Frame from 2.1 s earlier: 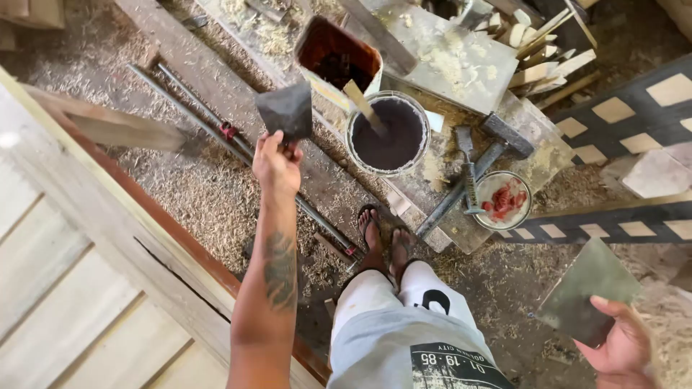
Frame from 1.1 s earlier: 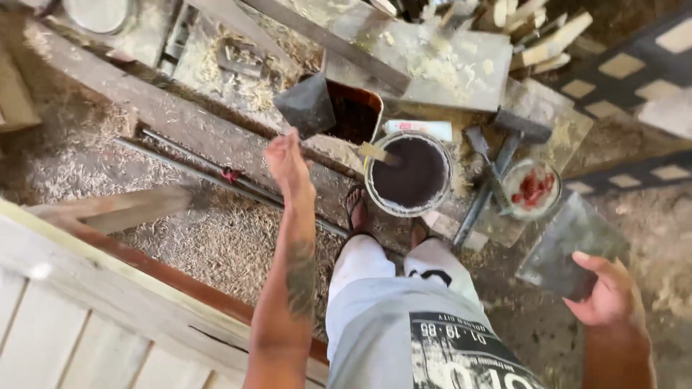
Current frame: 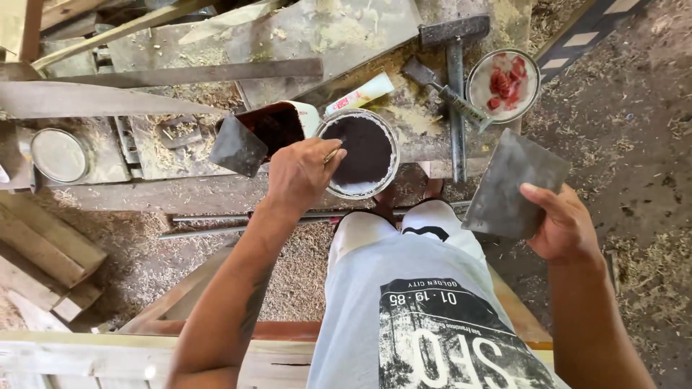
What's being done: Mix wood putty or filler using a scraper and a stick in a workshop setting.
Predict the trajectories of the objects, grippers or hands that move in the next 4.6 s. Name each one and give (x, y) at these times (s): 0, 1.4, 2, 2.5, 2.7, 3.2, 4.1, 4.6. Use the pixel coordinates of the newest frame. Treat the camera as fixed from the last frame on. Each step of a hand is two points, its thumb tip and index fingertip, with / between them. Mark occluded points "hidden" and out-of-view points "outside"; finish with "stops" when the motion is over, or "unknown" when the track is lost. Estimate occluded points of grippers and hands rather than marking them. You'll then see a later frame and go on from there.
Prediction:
wooden stirring stick: (333, 155) (344, 147) (346, 156) (349, 161) (350, 152) (361, 161) (341, 149) (339, 162)
left hand: (343, 152)/(337, 146) (351, 172)/(346, 166) (351, 169)/(348, 164) (357, 156)/(357, 154) (352, 153)/(349, 146) (368, 158)/(358, 169) (345, 156)/(341, 152) (335, 161)/(334, 158)
right hand: (531, 187)/(516, 165) (539, 191)/(521, 178) (539, 190)/(521, 177) (542, 189)/(527, 177) (549, 186)/(529, 185) (532, 190)/(514, 180) (538, 195)/(520, 186) (529, 193)/(511, 183)

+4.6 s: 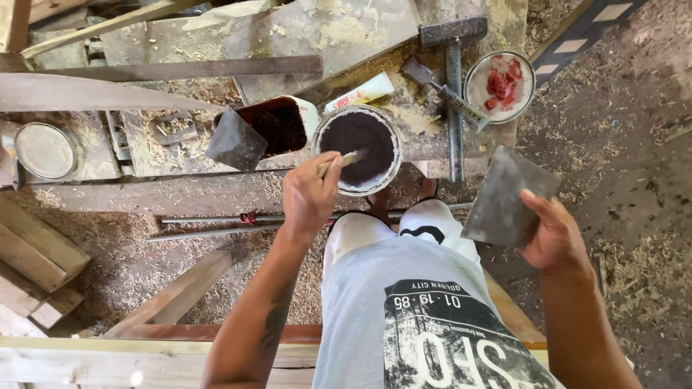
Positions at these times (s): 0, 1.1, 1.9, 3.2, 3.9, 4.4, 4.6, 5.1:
wide gray metal scraper: (509, 198) (505, 197) (439, 152) (395, 172) (396, 175) (394, 173) (383, 173) (495, 169)
wooden stirring stick: (342, 162) (328, 167) (268, 203) (310, 239) (319, 219) (305, 222) (299, 217) (331, 159)
left hand: (339, 160)/(336, 157) (310, 162)/(315, 161) (196, 233)/(213, 227) (254, 282)/(273, 265) (269, 261)/(271, 243) (250, 278)/(252, 257) (243, 285)/(254, 269) (295, 191)/(297, 188)
right hand: (529, 192)/(511, 183) (532, 187)/(508, 178) (459, 125)/(449, 128) (419, 136)/(419, 137) (423, 133)/(395, 140) (421, 132)/(397, 141) (414, 131)/(386, 142) (534, 144)/(497, 142)

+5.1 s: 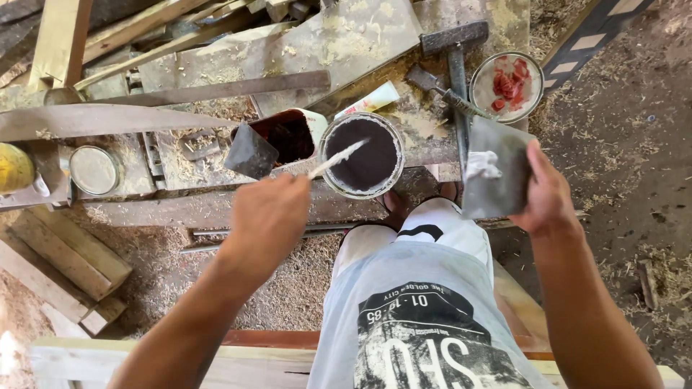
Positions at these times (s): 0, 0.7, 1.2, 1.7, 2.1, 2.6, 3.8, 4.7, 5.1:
wide gray metal scraper: (498, 169) (514, 204) (510, 194) (454, 171) (386, 153) (389, 160) (415, 158) (518, 187) (519, 190)
wooden stirring stick: (330, 163) (342, 162) (345, 172) (303, 201) (278, 215) (308, 220) (297, 213) (349, 160) (349, 172)
left hand: (296, 194)/(299, 192) (325, 166)/(322, 170) (314, 177)/(318, 177) (256, 233)/(264, 224) (201, 269)/(213, 252) (267, 276)/(267, 261) (228, 262)/(242, 251) (338, 170)/(328, 172) (320, 177)/(322, 176)
right hand: (536, 142)/(499, 142) (554, 182)/(522, 182) (551, 170)/(518, 169) (485, 137)/(460, 142) (405, 112)/(393, 120) (414, 119)/(393, 128) (449, 118)/(417, 124) (564, 165)/(526, 160) (564, 166)/(528, 163)

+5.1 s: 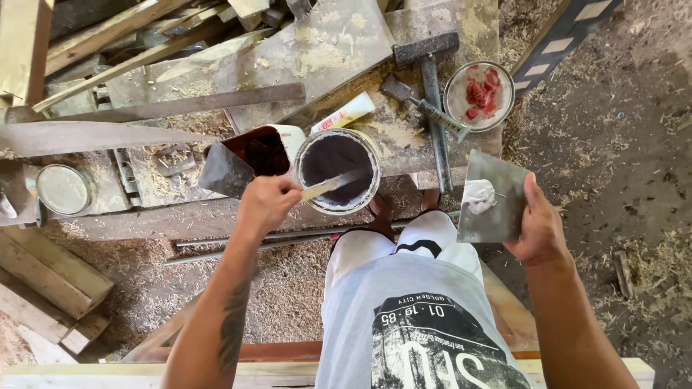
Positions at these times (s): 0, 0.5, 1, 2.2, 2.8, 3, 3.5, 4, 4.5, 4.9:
wide gray metal scraper: (493, 199) (446, 179) (377, 175) (396, 158) (388, 161) (387, 161) (376, 167) (401, 154) (519, 153) (526, 182)
wooden stirring stick: (327, 187) (291, 212) (271, 242) (317, 235) (314, 245) (306, 249) (287, 239) (264, 241) (321, 162) (339, 182)
left hand: (298, 193)/(300, 191) (242, 247)/(249, 239) (199, 296)/(210, 284) (255, 319)/(251, 300) (267, 316)/(269, 307) (247, 335)/(245, 326) (223, 325)/(223, 304) (187, 314)/(192, 295) (312, 173)/(308, 178) (329, 187)/(323, 188)
right hand: (533, 176)/(501, 172) (478, 148)/(451, 152) (401, 136)/(382, 141) (420, 116)/(402, 125) (413, 109)/(382, 124) (410, 111)/(383, 123) (399, 118)/(374, 132) (431, 107)/(398, 118) (571, 126)/(532, 120) (577, 159)/(540, 153)

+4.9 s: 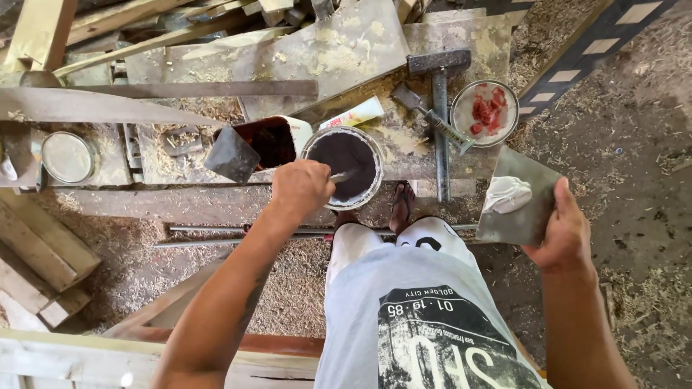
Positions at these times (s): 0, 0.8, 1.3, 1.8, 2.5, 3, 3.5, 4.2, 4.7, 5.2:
small dark metal scraper: (231, 156) (231, 156) (231, 156) (231, 156) (231, 156) (231, 156) (231, 156) (231, 156) (243, 144) (148, 172)
wide gray metal scraper: (519, 198) (424, 160) (360, 168) (375, 168) (387, 162) (391, 158) (391, 168) (508, 175) (482, 201) (424, 216)
wooden stirring stick: (339, 177) (276, 212) (262, 233) (294, 233) (313, 238) (316, 252) (293, 238) (311, 166) stops
left hand: (330, 181)/(323, 182) (219, 254)/(225, 244) (185, 288)/(192, 268) (241, 312)/(235, 294) (266, 311)/(264, 302) (269, 329)/(267, 319) (227, 308)/(229, 291) (268, 151)/(252, 135) (251, 160)/(253, 163) (128, 187)/(121, 173)
right hand: (569, 180)/(535, 171) (455, 124)/(440, 127) (381, 124)/(369, 131) (399, 127)/(380, 129) (416, 122)/(393, 131) (419, 119)/(405, 124) (424, 126)/(403, 134) (559, 151)/(525, 144) (531, 188)/(498, 173) (476, 201)/(434, 184)

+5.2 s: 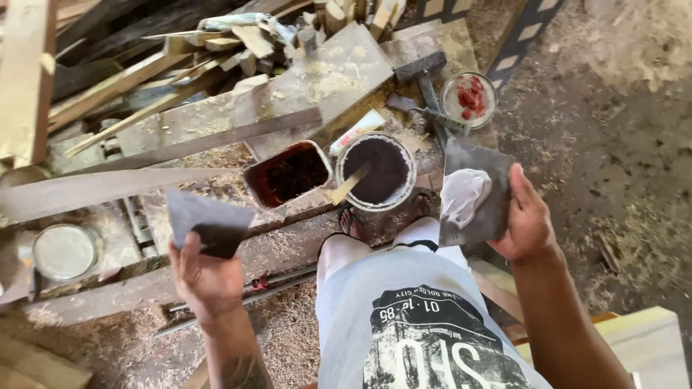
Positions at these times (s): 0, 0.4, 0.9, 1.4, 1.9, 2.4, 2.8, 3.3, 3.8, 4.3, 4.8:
small dark metal scraper: (209, 223) (409, 163) (558, 131) (568, 152) (592, 183) outside outside (618, 133) (688, 143) outside (531, 178)
wide gray metal scraper: (476, 192) (482, 205) (553, 195) (564, 198) (559, 150) (587, 174) (628, 158) (649, 159) (640, 146) (640, 141) (661, 143)
left hand: (195, 242)/(180, 231) (377, 148)/(376, 130) (519, 123)/(517, 108) (534, 144)/(532, 132) (560, 173)/(555, 162) (667, 154)/outside (657, 207)/outside (561, 154)/(554, 123) (621, 173)/(620, 138) (659, 217)/(683, 199) (505, 182)/(517, 164)
right hand: (520, 164)/(476, 161) (528, 168)/(488, 175) (592, 149)/(552, 165) (587, 140)/(552, 151) (585, 137)/(561, 140) (618, 146)/(582, 151) (666, 140)/(629, 136) outside/(656, 121) (687, 128)/(659, 121) outside/(657, 116) outside/(679, 119)

